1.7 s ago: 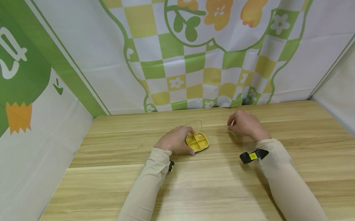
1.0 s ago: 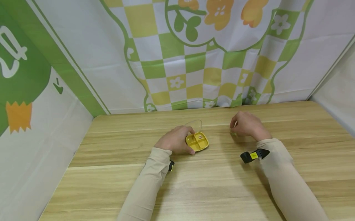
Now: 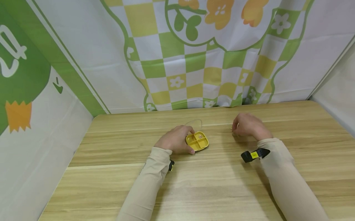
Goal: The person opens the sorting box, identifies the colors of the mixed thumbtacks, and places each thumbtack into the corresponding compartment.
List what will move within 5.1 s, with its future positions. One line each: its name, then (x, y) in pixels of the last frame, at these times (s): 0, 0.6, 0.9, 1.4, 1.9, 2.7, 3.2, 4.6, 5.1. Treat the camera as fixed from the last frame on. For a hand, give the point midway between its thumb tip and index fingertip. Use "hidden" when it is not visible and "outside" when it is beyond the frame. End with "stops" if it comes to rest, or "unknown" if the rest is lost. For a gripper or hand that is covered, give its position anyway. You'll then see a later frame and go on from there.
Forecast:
green thumbtack: hidden hidden hidden hidden hidden hidden (223, 133) (211, 136) (208, 138)
right hand: (228, 132) (228, 132) (228, 132) (229, 132) (228, 131) (224, 130) (218, 131) (207, 135) (204, 136)

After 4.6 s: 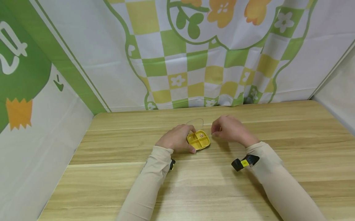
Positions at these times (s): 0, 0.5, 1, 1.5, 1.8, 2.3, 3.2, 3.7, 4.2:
green thumbtack: (212, 136) (209, 137) (207, 138) (206, 141) (206, 141) hidden hidden hidden hidden
right hand: (208, 134) (205, 135) (202, 137) (200, 139) stops

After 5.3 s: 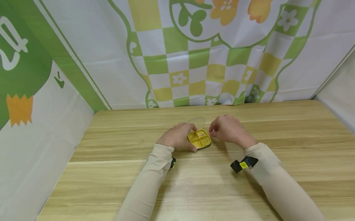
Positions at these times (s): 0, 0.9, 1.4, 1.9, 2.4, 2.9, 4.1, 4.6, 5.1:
right hand: (204, 133) (216, 122) (221, 121) (224, 122) (226, 123) (226, 125) stops

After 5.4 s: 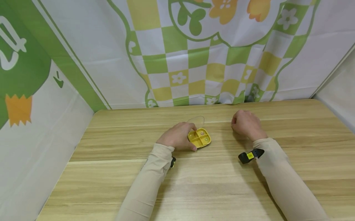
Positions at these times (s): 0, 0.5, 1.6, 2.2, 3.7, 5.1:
thumbtack with shiny underside: hidden hidden (220, 126) (217, 127) (209, 136) hidden
right hand: (228, 125) (226, 123) (214, 125) (209, 129) (200, 137) (200, 139)

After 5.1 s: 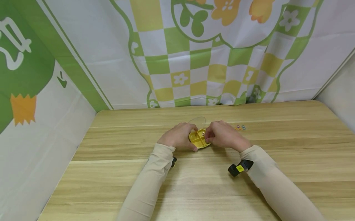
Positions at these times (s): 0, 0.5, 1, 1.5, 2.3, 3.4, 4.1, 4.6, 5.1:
right hand: (201, 140) (201, 140) (201, 140) (200, 139) (204, 135) (221, 122) (229, 126) (230, 127) unknown

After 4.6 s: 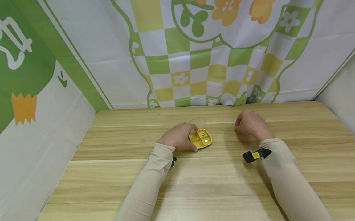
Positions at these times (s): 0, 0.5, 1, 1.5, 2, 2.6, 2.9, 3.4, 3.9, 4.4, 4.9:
small colored thumbtack: hidden hidden hidden hidden (222, 132) (212, 135) (207, 135) (202, 141) (199, 144) stops

